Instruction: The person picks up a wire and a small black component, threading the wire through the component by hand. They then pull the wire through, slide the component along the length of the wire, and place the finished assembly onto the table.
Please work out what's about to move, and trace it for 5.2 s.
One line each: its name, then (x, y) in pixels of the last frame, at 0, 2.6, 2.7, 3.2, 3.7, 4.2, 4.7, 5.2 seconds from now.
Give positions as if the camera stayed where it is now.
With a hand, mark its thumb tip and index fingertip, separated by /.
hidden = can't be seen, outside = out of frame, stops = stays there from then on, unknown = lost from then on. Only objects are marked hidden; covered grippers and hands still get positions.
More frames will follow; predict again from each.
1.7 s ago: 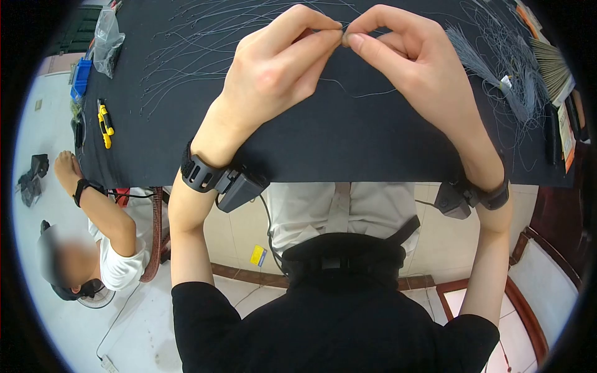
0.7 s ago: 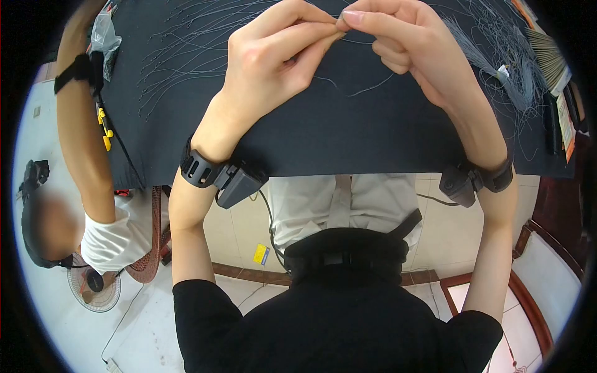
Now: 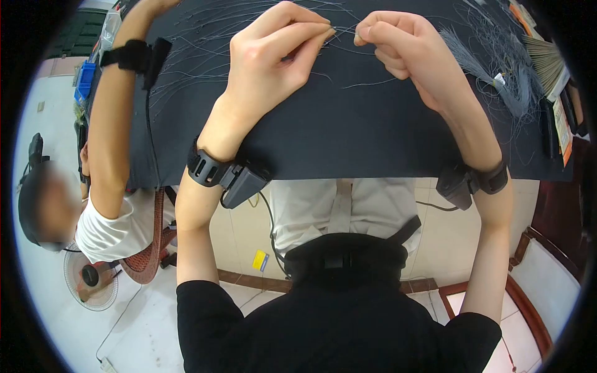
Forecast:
thin gray wire: (368, 84) (364, 99) (363, 95) (363, 81) (364, 76) (364, 85) (356, 75) (354, 80)
right hand: (363, 30)/(360, 44) (349, 39)/(342, 50) (346, 40)/(341, 52) (358, 28)/(352, 38) (363, 27)/(361, 38) (354, 30)/(351, 39) (355, 28)/(349, 33) (361, 33)/(353, 36)

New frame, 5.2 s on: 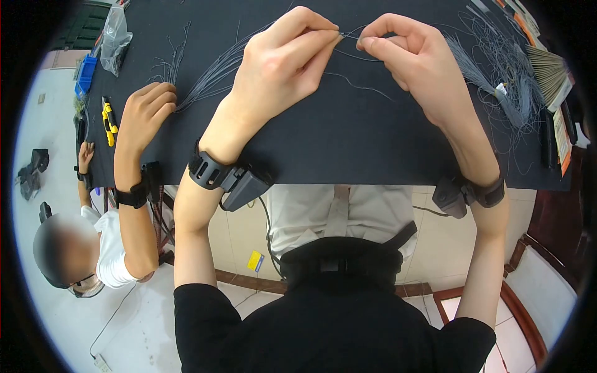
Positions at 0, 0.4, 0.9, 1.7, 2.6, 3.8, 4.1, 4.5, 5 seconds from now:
thin gray wire: (357, 87) (356, 80) (357, 88) (360, 94) (364, 84) (358, 33) (356, 34) (349, 38) (347, 32)
small black component: (342, 34) (337, 29) (346, 34) (354, 42) (348, 32) (351, 26) (355, 26) (348, 30) (355, 26)
left hand: (334, 38)/(340, 31) (328, 36)/(337, 27) (334, 46)/(339, 38) (343, 52)/(345, 43) (332, 38)/(338, 31) (337, 39)/(342, 27) (345, 36)/(346, 19) (337, 39)/(340, 31) (335, 28)/(335, 25)
right hand: (366, 40)/(358, 42) (364, 37)/(361, 36) (360, 40)/(353, 38) (369, 31)/(357, 35) (354, 42)/(346, 49) (362, 27)/(350, 34) (362, 24)/(352, 32) (357, 32)/(349, 40) (367, 23)/(360, 27)

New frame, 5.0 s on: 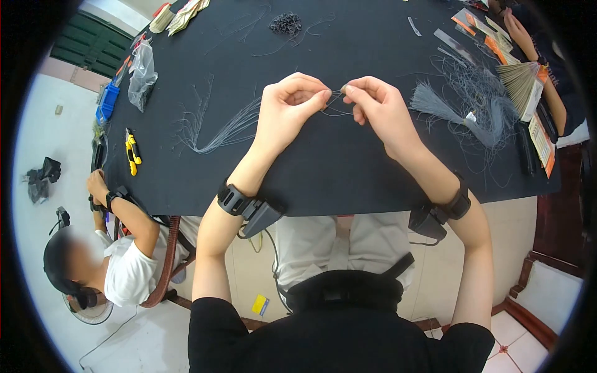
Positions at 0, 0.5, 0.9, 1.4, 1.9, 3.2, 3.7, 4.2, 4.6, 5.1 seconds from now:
thin gray wire: (336, 97) (327, 91) (346, 63) (358, 56) (382, 60) (329, 80) (328, 86) (274, 84) (209, 124) (217, 133)
small black component: (341, 91) (326, 82) (319, 81) (323, 85) (324, 93) (322, 81) (320, 87) (220, 85) (182, 93) (189, 90)
left hand: (327, 95)/(327, 92) (323, 88)/(326, 85) (314, 83)/(319, 83) (312, 84)/(321, 85) (316, 89)/(323, 91) (316, 81)/(324, 85) (316, 88)/(315, 90) (212, 90)/(216, 91) (178, 95)/(179, 99) (184, 91)/(185, 89)
right hand: (349, 88)/(346, 91) (334, 84)/(336, 80) (384, 44)/(385, 45) (425, 5)/(416, 3) outside (338, 84)/(336, 87) (337, 90)/(336, 91) (337, 92)/(338, 96) (249, 156)/(255, 154) (253, 184)/(247, 163)

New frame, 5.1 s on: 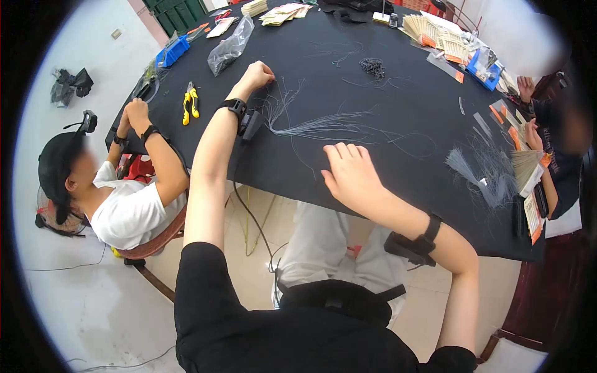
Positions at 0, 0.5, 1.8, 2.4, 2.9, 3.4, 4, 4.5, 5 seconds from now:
thin gray wire: (287, 126) (301, 148) stops
thin gray wire: (409, 143) (409, 143) (391, 138) (402, 137) (378, 103) (308, 99) (297, 114) hidden hidden
gray wire with black end piece: (371, 85) (371, 85) (371, 85) (371, 85) (371, 85) (371, 85) (371, 85) (371, 85) (384, 80)
left hand: (271, 78)/(272, 77) (300, 59)/(298, 42) (383, 126)/(384, 120) (400, 126)/(401, 120) (360, 92)/(359, 82) (288, 68)/(287, 66) (294, 64)/(296, 60) (367, 82)/(365, 76) (375, 77)/(368, 75)
right hand: (327, 173)/(330, 155) (410, 170)/(413, 155) (398, 137)/(400, 135) (408, 125)/(403, 124) (395, 121)/(390, 119) (333, 145)/(333, 147) (344, 200)/(349, 196) (421, 130)/(412, 135) (417, 132)/(412, 140)

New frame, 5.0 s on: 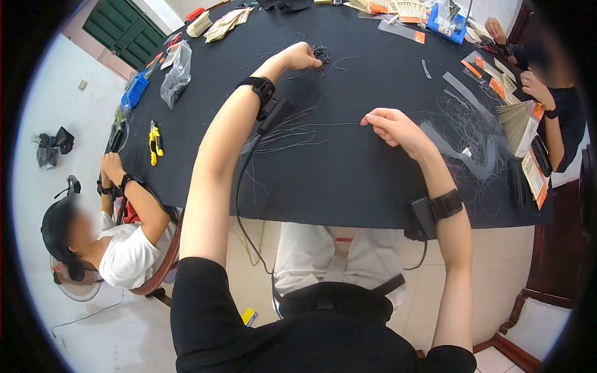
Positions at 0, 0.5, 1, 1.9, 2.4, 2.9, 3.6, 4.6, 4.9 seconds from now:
gray wire with black end piece: (328, 65) (323, 32) (348, 12) (334, 12) (346, 43) (352, 65) (345, 80) (352, 72) (352, 71)
left hand: (317, 65)/(311, 65) (316, 11)/(324, 16) (337, 4)/(346, 11) (325, 32)/(329, 33) (350, 57)/(350, 56) (347, 77)/(347, 71) (329, 82)/(329, 79) (347, 80)/(350, 79) (351, 88)/(354, 87)
right hand: (369, 117)/(366, 126) (375, 104)/(371, 109) (367, 21)/(365, 4) (356, 18)/(357, 20) (351, 51)/(347, 50) (366, 53)/(360, 53) (364, 85)/(370, 85) (360, 72)/(363, 81) (362, 70)/(366, 79)

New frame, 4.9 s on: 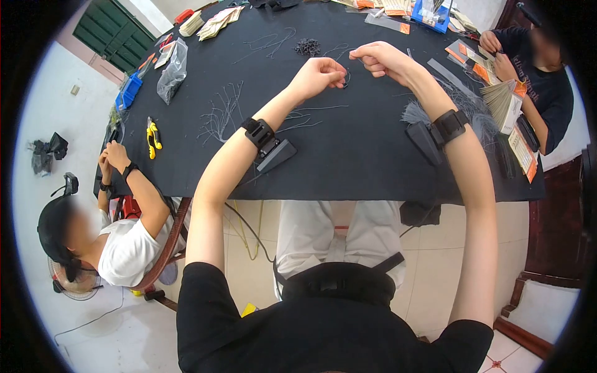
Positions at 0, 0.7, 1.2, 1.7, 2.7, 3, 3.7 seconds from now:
gray wire with black end piece: (344, 53) (346, 65) (347, 64) (352, 59) (369, 4) (380, 23) hidden
left hand: (343, 72)/(345, 72) (334, 73)/(336, 76) (332, 71)/(336, 73) (341, 81)/(343, 82) (388, 219)/(390, 224) (381, 242)/(382, 245) (374, 242)/(371, 244)
right hand: (353, 56)/(356, 64) (357, 65)/(358, 72) (358, 70)/(360, 77) (357, 49)/(356, 56) outside/(370, 4) (380, 20)/(381, 24) (354, 52)/(355, 46)

